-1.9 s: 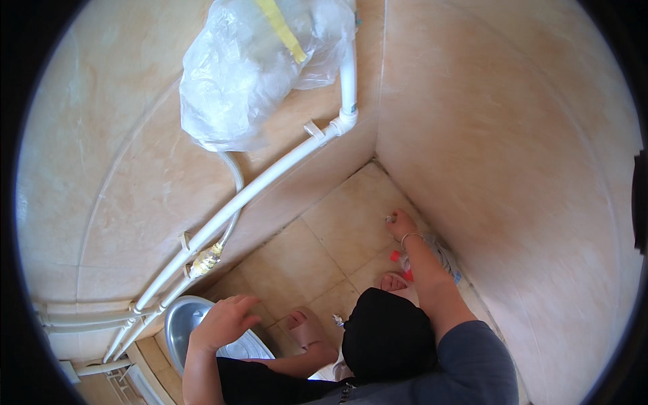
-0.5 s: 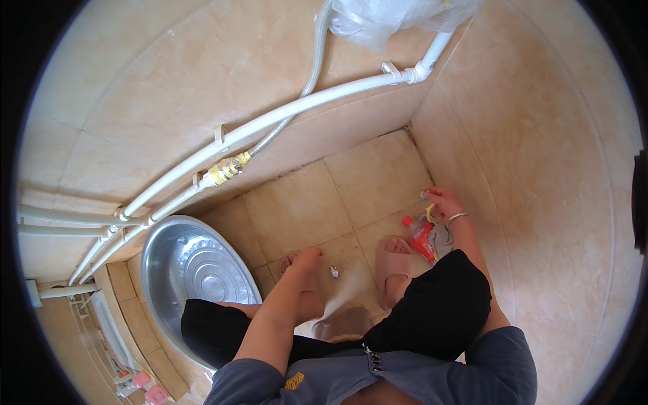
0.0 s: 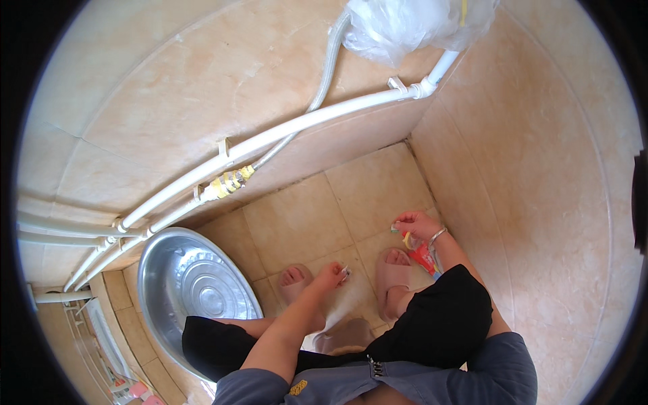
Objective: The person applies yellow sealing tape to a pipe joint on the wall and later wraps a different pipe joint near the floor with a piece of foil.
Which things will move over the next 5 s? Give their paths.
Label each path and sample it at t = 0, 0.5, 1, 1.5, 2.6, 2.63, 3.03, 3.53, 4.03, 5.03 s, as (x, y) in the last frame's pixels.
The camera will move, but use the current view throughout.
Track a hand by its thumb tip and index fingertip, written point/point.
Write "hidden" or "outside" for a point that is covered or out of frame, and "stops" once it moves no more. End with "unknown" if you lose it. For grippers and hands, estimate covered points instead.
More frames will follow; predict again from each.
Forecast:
sheet of aluminium foil: hidden hidden hidden (411, 358) (322, 354) (316, 358) (260, 390) (206, 311) (219, 317) hidden
plastic bottle with red cap and label: (422, 257) (422, 257) (422, 257) (422, 257) (421, 251) (422, 252) (430, 252) (428, 250) (314, 219) (99, 321)
white work gloves: (441, 248) (441, 248) (441, 248) (441, 248) hidden hidden hidden hidden (263, 196) (105, 338)
roll of yellow tape: (409, 240) hidden hidden hidden hidden hidden hidden hidden (394, 211) hidden
small crumpled foil scrap: (344, 273) (363, 250) (324, 257) (315, 325) hidden hidden hidden hidden hidden hidden
small crumpled foil scrap: (394, 227) (363, 225) (329, 240) hidden hidden hidden hidden hidden hidden hidden
left hand: (343, 276)/(344, 273) (363, 227)/(370, 224) (329, 237)/(331, 233) (314, 300)/(316, 294) (306, 335)/(306, 321) (301, 340)/(301, 326) (235, 375)/(230, 362) (190, 313)/(191, 304) (205, 316)/(201, 299) (255, 346)/(254, 340)
right hand: (395, 226)/(394, 225) (364, 232)/(360, 221) (470, 330)/(456, 325) (417, 364)/(412, 351) (422, 258)/(424, 231) (420, 257)/(422, 232) (418, 248)/(427, 227) (417, 248)/(417, 220) (364, 217)/(337, 147) (124, 323)/(105, 303)

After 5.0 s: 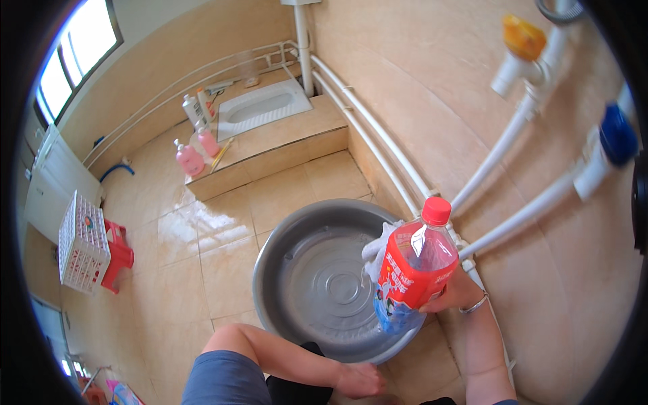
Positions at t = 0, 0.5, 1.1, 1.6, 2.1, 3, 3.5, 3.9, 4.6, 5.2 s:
sheet of aluminium foil: hidden hidden outside (155, 366) (112, 339) (91, 264) (93, 236) (102, 193) (114, 154) (161, 83)
plastic bottle with red cap and label: (415, 271) (378, 315) hidden hidden hidden (59, 140) (70, 124) (86, 105) (153, 40) (157, 44)
white work gloves: (377, 253) (323, 282) outside hidden (31, 187) hidden hidden hidden (168, 35) (173, 51)
left hand: (367, 392)/(370, 388) (369, 389)/(380, 385) (212, 402)/(214, 403) (145, 359)/(147, 358) (106, 333)/(107, 334) (88, 257)/(89, 259) (91, 230)/(91, 230) (101, 188)/(101, 189) (115, 150)/(115, 151) (165, 79)/(164, 80)
right hand: (419, 317)/(413, 252) (400, 373)/(374, 291) unknown

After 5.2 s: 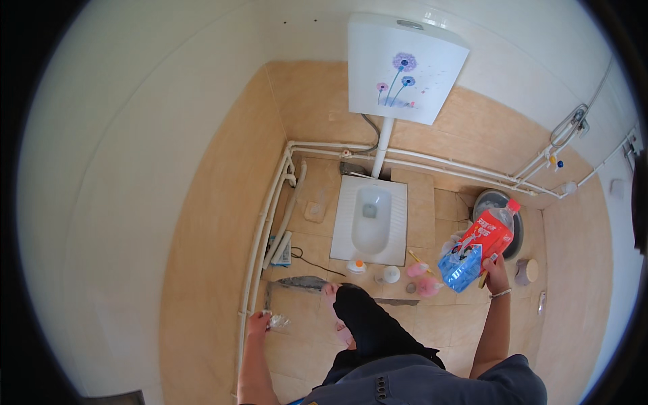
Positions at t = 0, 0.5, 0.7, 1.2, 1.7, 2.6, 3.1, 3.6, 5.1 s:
sheet of aluminium foil: (277, 322) (275, 227) (264, 215) (255, 219) (269, 204) (367, 193) (385, 203) (355, 211) (345, 199)
plastic bottle with red cap and label: (480, 246) (446, 198) (445, 183) (440, 182) (436, 187) (425, 218) (419, 229) (414, 225) (414, 225)
white work gloves: (453, 243) (425, 190) (426, 179) (424, 173) (423, 179) (430, 220) (432, 232) (423, 229) (424, 231)
roll of yellow tape: (483, 278) (451, 233) (450, 219) (440, 214) (433, 215) hidden hidden hidden (352, 212)
left hand: (270, 314)/(270, 317) (270, 216)/(268, 219) (261, 204)/(259, 206) (256, 208)/(254, 211) (271, 193)/(269, 196) (368, 185)/(368, 187) (387, 196)/(386, 198) (361, 205)/(357, 207) (337, 181)/(334, 185)
right hand: (484, 260)/(484, 242) (453, 211)/(453, 205) (451, 195)/(452, 194) (444, 188)/(446, 197) (435, 193)/(442, 200) (418, 221)/(436, 223) (411, 237)/(434, 230) (419, 226)/(432, 223) (346, 200)/(346, 202)

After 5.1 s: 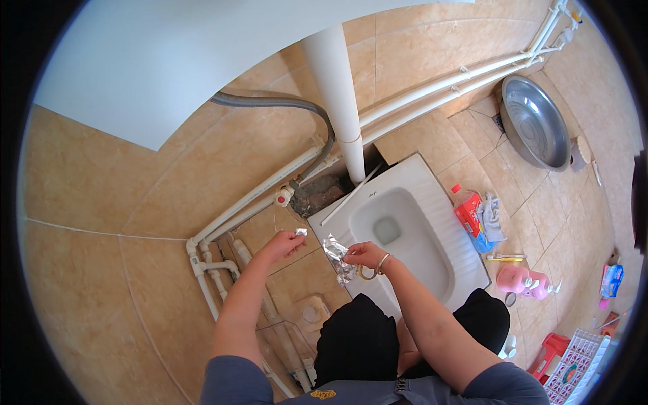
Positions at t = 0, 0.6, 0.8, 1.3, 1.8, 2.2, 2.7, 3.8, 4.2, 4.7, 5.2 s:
sheet of aluminium foil: (339, 258) (345, 240) (344, 238) (329, 231) (320, 223) (323, 242) (308, 243) (335, 222) (343, 229) (344, 238) (340, 230)
roll of yellow tape: (367, 270) (373, 255) (370, 254) (360, 247) (348, 249) (354, 254) (343, 256) (372, 246) (378, 248) (372, 248) (373, 246)
clear plastic jar: (309, 316) (309, 316) (310, 314) (279, 330) (302, 330) (302, 330) hidden hidden hidden hidden hidden
small crumpled foil scrap: (301, 232) (275, 245) stops
left hand: (305, 237)/(305, 245) (313, 307)/(314, 287) (308, 333)/(314, 305) (281, 333)/(276, 315) (326, 221)/(326, 224) (311, 230)/(319, 238) (300, 230)/(302, 244) (328, 227)/(331, 232) (333, 228)/(339, 227) (327, 225)/(331, 229) (336, 232)/(330, 226)
right hand: (344, 260)/(345, 259) (352, 240)/(352, 240) (350, 240)/(350, 238) (338, 229)/(335, 229) (329, 230)/(328, 229) (328, 240)/(331, 238) (316, 240)/(319, 238) (349, 232)/(350, 231) (355, 230)/(352, 225) (359, 227)/(356, 229) (350, 232)/(348, 230)

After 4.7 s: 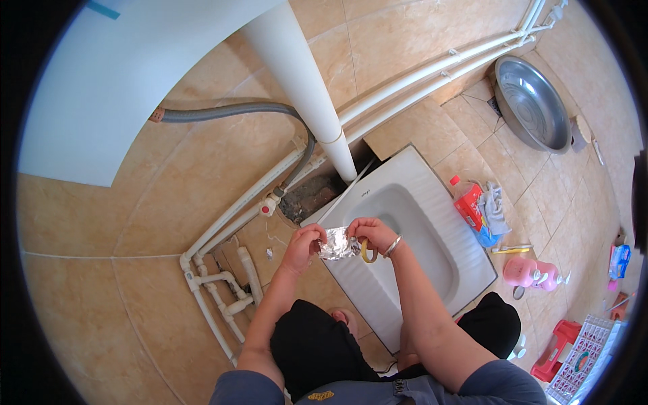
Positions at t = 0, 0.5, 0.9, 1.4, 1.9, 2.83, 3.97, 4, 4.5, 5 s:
sheet of aluminium foil: (338, 243) (334, 235) (331, 234) (322, 198) (297, 195) (288, 198) (289, 189) (288, 188) (293, 186) (292, 182)
roll of yellow tape: (369, 252) (370, 250) (366, 252) (349, 221) (323, 208) (307, 200) (303, 208) (303, 208) (302, 214) (299, 214)
left hand: (319, 232)/(323, 235) (329, 238)/(322, 232) (327, 238)/(327, 225) (263, 196)/(264, 192) (275, 193)/(274, 186) (274, 195)/(270, 190) (281, 190)/(280, 186) (281, 190)/(280, 186) (286, 192)/(285, 186) (286, 193)/(285, 187)
right hand: (353, 231)/(350, 233) (344, 236)/(342, 234) (341, 234)/(340, 233) (329, 197)/(333, 197) (305, 186)/(308, 185) (291, 185)/(287, 178) (294, 184)/(293, 179) (294, 184)/(293, 179) (291, 186)/(291, 185) (289, 190)/(290, 188)

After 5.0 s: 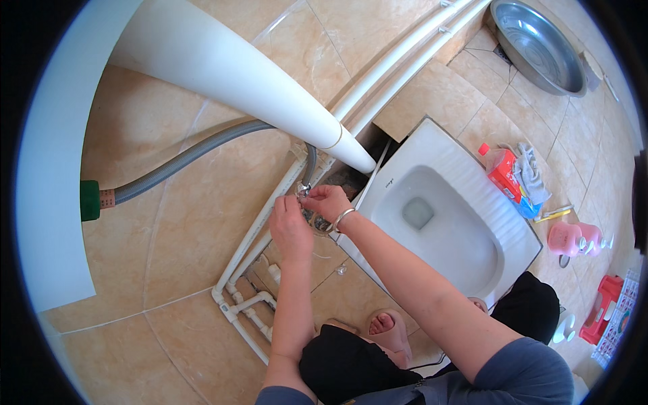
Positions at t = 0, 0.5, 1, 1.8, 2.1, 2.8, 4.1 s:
roll of yellow tape: (320, 224) (320, 224) (316, 218) (319, 220) (318, 215) (324, 209) (319, 217)
left hand: (300, 207)/(297, 201) (299, 208)/(297, 203) (297, 215)/(285, 204) (294, 213)/(286, 204) (298, 214)/(291, 205) (295, 208)/(291, 200) (282, 212)/(280, 212)
right hand: (302, 201)/(304, 198) (301, 199)/(305, 197) (302, 194)/(309, 199) (306, 198)/(307, 194) (304, 190)/(305, 186) (310, 187)/(306, 180) (301, 196)/(299, 191)

